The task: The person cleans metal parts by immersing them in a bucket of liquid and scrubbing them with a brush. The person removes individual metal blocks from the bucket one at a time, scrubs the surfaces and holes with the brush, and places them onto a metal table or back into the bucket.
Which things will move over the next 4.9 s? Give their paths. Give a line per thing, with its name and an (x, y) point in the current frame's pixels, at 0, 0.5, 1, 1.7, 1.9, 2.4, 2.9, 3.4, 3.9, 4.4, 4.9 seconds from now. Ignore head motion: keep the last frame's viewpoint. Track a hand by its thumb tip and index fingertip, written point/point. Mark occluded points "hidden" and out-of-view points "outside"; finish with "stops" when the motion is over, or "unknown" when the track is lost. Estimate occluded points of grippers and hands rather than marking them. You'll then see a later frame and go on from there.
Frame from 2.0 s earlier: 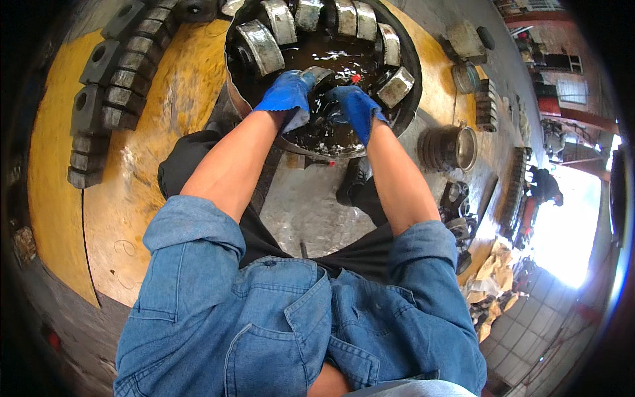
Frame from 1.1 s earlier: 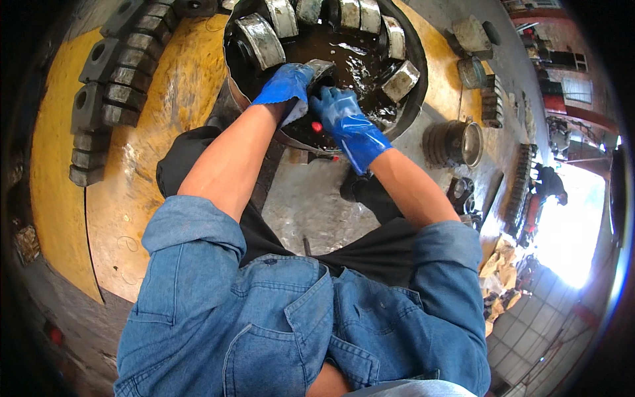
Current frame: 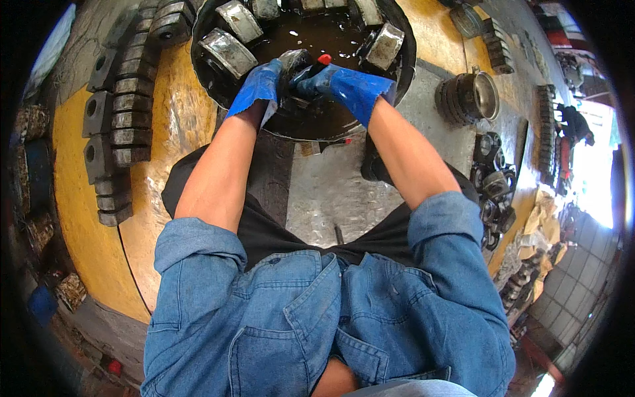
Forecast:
paintbrush with red-tipped handle: (306, 73) (339, 64) (304, 75) (334, 75) (330, 91) (305, 78) (308, 99) (305, 80) (324, 75) (316, 86) (343, 74)
metal block with drilled holes: (294, 73) (281, 73) (277, 78) (286, 82) (285, 81) (285, 79) (291, 77) (297, 72) (297, 71) (309, 67) (300, 74)
left hand: (280, 58)/(294, 66) (266, 61)/(274, 73) (263, 60)/(270, 74) (273, 58)/(278, 73) (268, 57)/(282, 69) (272, 59)/(279, 72) (275, 60)/(285, 70) (280, 60)/(295, 67) (287, 63)/(291, 63) (291, 70)/(291, 62) (306, 93)/(305, 56)
right hand: (300, 91)/(293, 85) (332, 63)/(330, 57) (295, 81)/(289, 73) (325, 79)/(329, 80) (319, 89)/(324, 94) (295, 77)/(290, 83) (305, 104)/(300, 98) (298, 90)/(302, 86) (317, 67)/(307, 66) (312, 89)/(304, 80) (338, 69)/(331, 69)

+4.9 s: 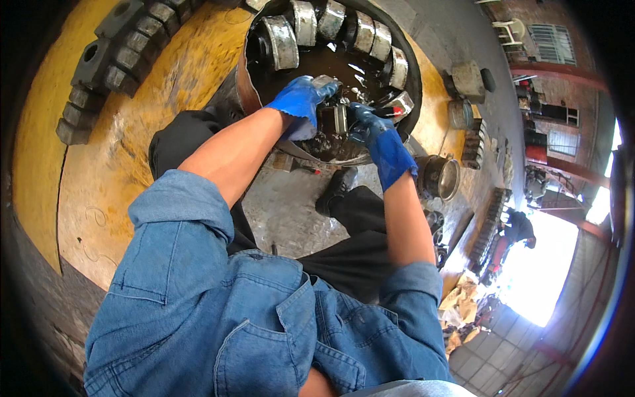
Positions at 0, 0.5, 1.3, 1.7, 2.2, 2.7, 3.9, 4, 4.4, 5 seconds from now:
paintbrush with red-tipped handle: (359, 116) (380, 115) (344, 82) (342, 73) (344, 83) (377, 91) (396, 108) (398, 108) (397, 105) (352, 85)
metal block with drilled holes: (328, 97) (361, 116) hidden hidden hidden hidden (354, 95) (358, 93) (368, 111) (389, 126)
left hand: (322, 115)/(341, 86) (338, 131)/(329, 92) (327, 122)/(325, 115) (339, 127)/(338, 114) (351, 130)/(351, 116) (360, 117)/(361, 112) (342, 57)/(333, 67) (337, 56)/(334, 66) (339, 93)/(333, 92) (307, 86)/(313, 90)
right hand: (358, 110)/(351, 107) (380, 111)/(375, 110) (347, 98)/(347, 95) (345, 88)/(347, 91) (350, 89)/(353, 93) (381, 100)/(380, 95) (397, 113)/(396, 104) (398, 112)/(398, 104) (388, 102)/(390, 101) (350, 83)/(350, 83)

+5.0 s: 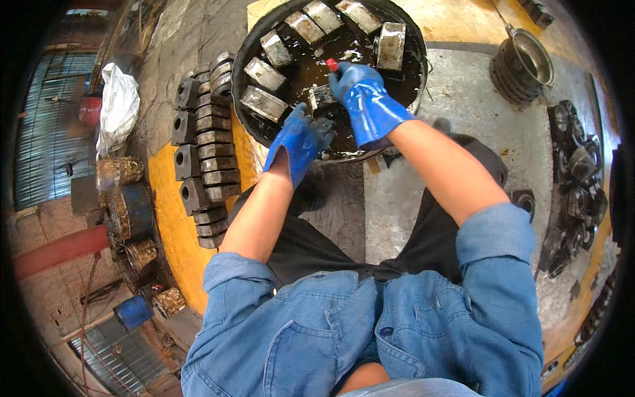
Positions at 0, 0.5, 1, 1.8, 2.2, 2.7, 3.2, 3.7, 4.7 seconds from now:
paintbrush with red-tipped handle: (335, 73) (304, 92) (384, 71) (409, 37) (412, 30) (381, 58) (334, 85) (344, 82) (324, 110)
metal block with drilled holes: (325, 97) (325, 97) (325, 97) (364, 76) (365, 80) (333, 94) (317, 105) (325, 102) (318, 106)
left hand: (309, 109)/(320, 104) (280, 98)/(299, 99) (309, 78)/(294, 79) (369, 103)/(368, 79) (370, 105)/(361, 81) (336, 105)/(314, 80) (321, 127)/(298, 97) (325, 121)/(299, 89) (325, 120)/(297, 88)
right hand: (329, 76)/(335, 71) (292, 95)/(298, 90) (374, 64)/(384, 68) (387, 35)/(392, 40) (391, 31)/(395, 35) (369, 50)/(377, 61) (327, 87)/(324, 84) (342, 83)/(337, 76) (335, 114)/(318, 101)

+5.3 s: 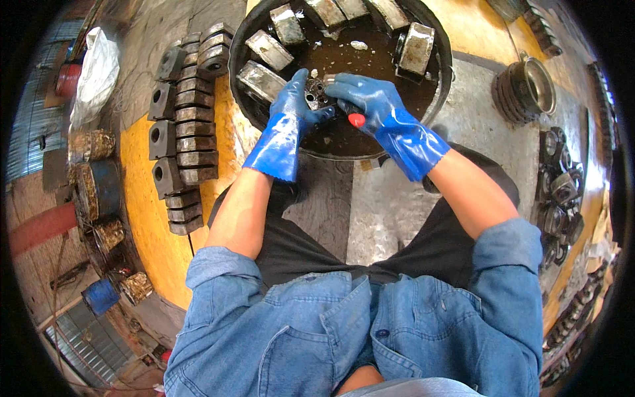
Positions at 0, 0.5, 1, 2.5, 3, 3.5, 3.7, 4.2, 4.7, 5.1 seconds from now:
paintbrush with red-tipped handle: (342, 100) (345, 98) (337, 100) outside outside stops
metal block with drilled holes: (323, 93) (324, 94) (322, 95) (336, 91) (340, 88) (346, 86) (342, 88) (339, 88) (334, 92) (332, 91)
bent metal wire hook: hidden hidden hidden hidden hidden hidden hidden (406, 76) (365, 63) (361, 77)
left hand: (330, 110)/(303, 71) (329, 111)/(302, 70) (329, 115)/(303, 72) (332, 113)/(305, 76) (333, 110)/(306, 74) (339, 106)/(320, 74) (332, 105)/(313, 76) (332, 107)/(307, 69) (332, 110)/(299, 71) (334, 109)/(311, 72)
right hand: (343, 110)/(328, 93) (346, 99)/(333, 87) (340, 106)/(328, 91) outside (424, 9)/(428, 17) (455, 74)/(456, 84) (459, 63)/(459, 72) (416, 73)/(411, 72) (377, 58)/(369, 58) (372, 80)/(360, 71)

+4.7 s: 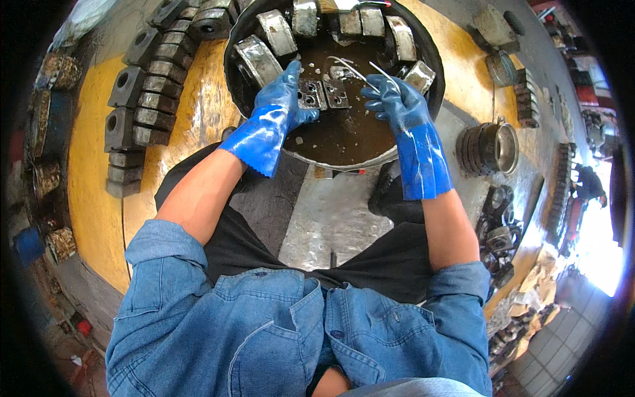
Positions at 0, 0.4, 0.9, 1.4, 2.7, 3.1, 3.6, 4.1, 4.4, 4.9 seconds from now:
bent metal wire hook: (367, 80) (360, 92) (343, 101) (324, 131) (330, 132) (324, 132) (336, 134) (353, 102) (348, 104) (347, 103)
left hand: (313, 113)/(296, 63) (315, 111)/(308, 69) (312, 111)/(296, 64) (313, 110)/(311, 75) (315, 105)/(307, 74) (314, 89)/(310, 75) (313, 83)/(310, 74) (317, 111)/(301, 60) (308, 112)/(300, 62) (305, 111)/(298, 63)
right hand: (382, 81)/(370, 77) (371, 99)/(359, 86) (351, 113)/(345, 111) (334, 124)/(324, 118) (319, 120)/(323, 119) (312, 132)/(315, 131) (332, 157)/(326, 142) (353, 111)/(347, 114) (345, 111)/(343, 115) (345, 110)/(342, 114)

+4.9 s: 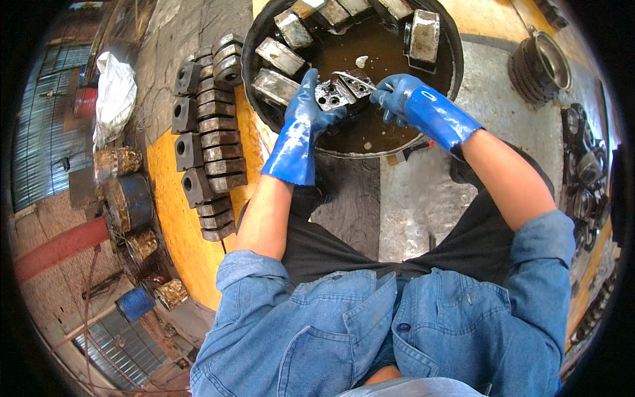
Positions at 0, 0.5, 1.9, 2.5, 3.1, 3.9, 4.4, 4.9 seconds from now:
metal block with drilled holes: (343, 91) (344, 91) (346, 87) (347, 86) (346, 86) (349, 84) (360, 81) (351, 85)
bent metal wire hook: (372, 87) (372, 92) (390, 71) (389, 77) (390, 75) (410, 76) (411, 82) (394, 81)
left hand: (342, 111)/(314, 72) (343, 109)/(313, 71) (343, 105)/(316, 68) (343, 105)/(317, 68) (344, 105)/(316, 68) (347, 102)/(317, 69) (359, 96)/(329, 61) (347, 101)/(319, 64)
right hand: (373, 95)/(375, 99) (377, 101)/(374, 110) (396, 84)/(390, 91) (394, 85)/(393, 93) (394, 88)/(394, 96) (411, 85)/(413, 91) (417, 92)/(416, 99) (394, 92)/(391, 98)

